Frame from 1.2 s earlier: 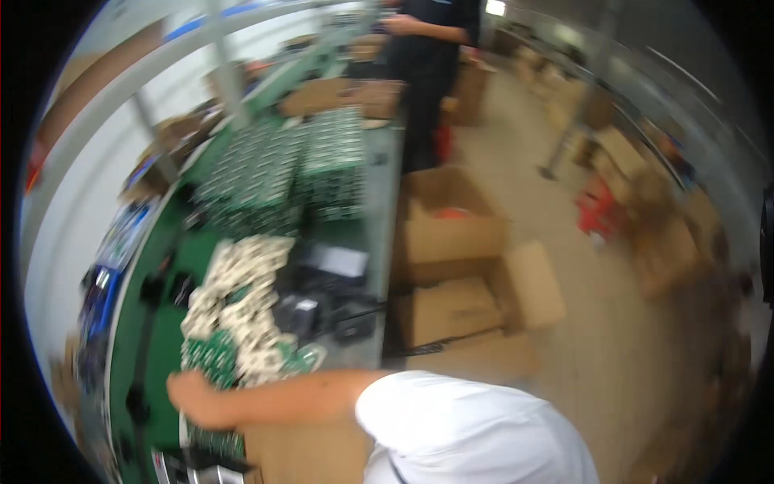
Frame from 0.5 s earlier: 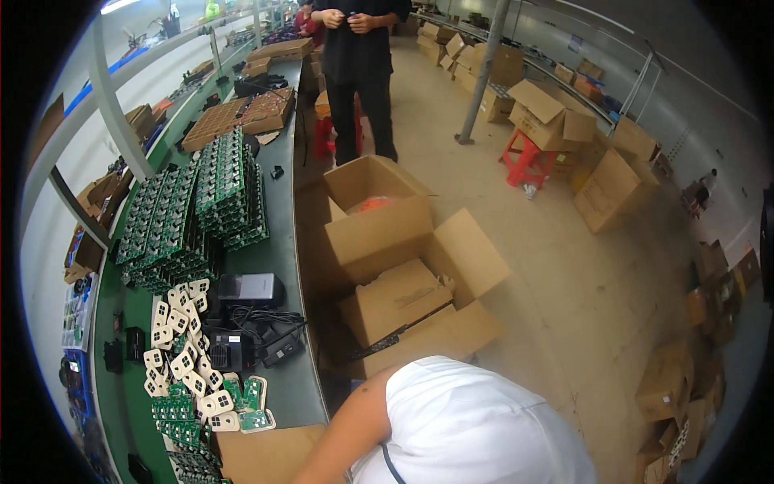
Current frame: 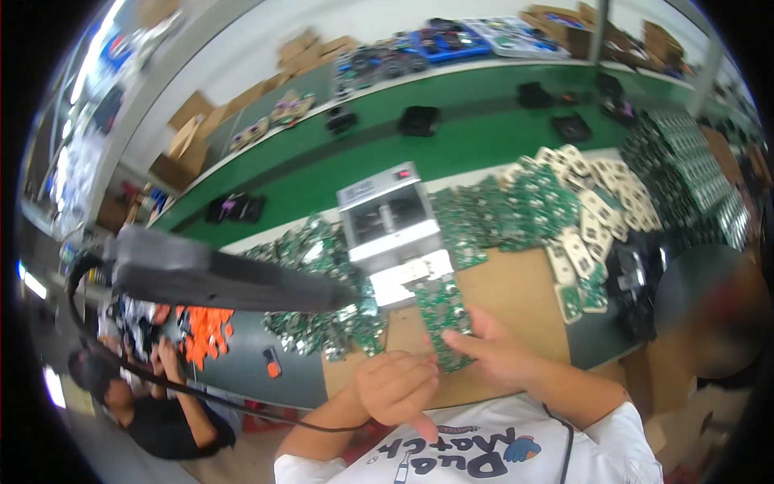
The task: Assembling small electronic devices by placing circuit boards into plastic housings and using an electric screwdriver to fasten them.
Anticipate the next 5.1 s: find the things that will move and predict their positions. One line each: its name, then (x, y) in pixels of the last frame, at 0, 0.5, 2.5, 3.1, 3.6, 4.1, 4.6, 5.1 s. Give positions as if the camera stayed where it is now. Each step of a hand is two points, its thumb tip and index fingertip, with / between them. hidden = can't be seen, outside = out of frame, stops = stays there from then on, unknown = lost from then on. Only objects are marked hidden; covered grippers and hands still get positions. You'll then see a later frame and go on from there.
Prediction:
green circuit board panel: (444, 322) (405, 336) (366, 336) (388, 326) (362, 323) hidden hidden hidden
small black and orange device: (272, 363) (272, 363) (272, 363) (272, 363) (272, 363) (277, 356) (394, 351) (507, 314)
black plastic housing with purple battery: (232, 208) (232, 208) (232, 208) (232, 208) (232, 208) (232, 208) (265, 195) (286, 188)
left hand: (446, 425)/(436, 384) (393, 319)/(375, 322) (352, 313)/(360, 323) (372, 319)/(371, 312) (315, 288)/(323, 282) (290, 358)/(265, 357) (293, 306)/(281, 300) (285, 206)/(280, 181)
right hand: (447, 330)/(435, 320) (408, 348)/(409, 336) (376, 346)/(394, 336) (383, 340)/(391, 328) (369, 315)/(381, 290) (424, 380)/(414, 368) (384, 357)/(376, 355) (496, 322)/(504, 302)

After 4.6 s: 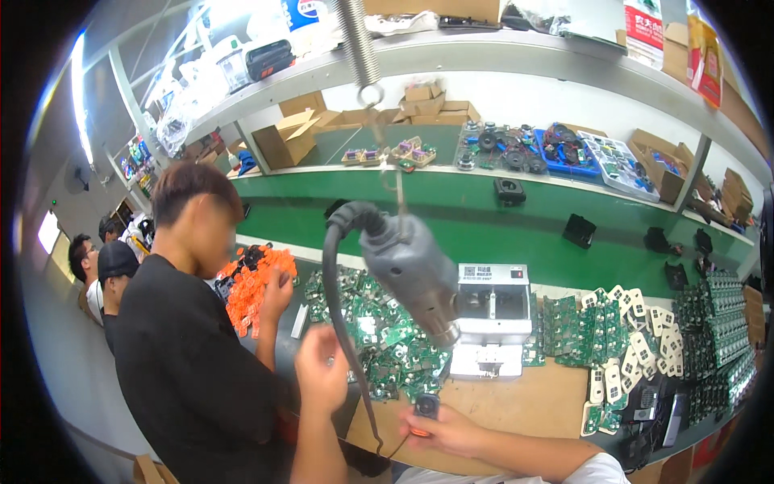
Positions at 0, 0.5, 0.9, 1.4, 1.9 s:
small black and orange device: (423, 415) (529, 415) (517, 415) (524, 409) (516, 395)
black plastic housing with purple battery: (362, 223) (371, 225) (374, 236) (366, 290) (489, 439)
left hand: (351, 341)/(341, 331) (362, 240)/(367, 216) (373, 254)/(366, 226) (358, 310)/(336, 278) (453, 463)/(452, 429)
right hand: (413, 417)/(403, 412) (518, 419)/(530, 405) (503, 421)/(518, 404) (516, 412)/(514, 403) (508, 402)/(504, 390)

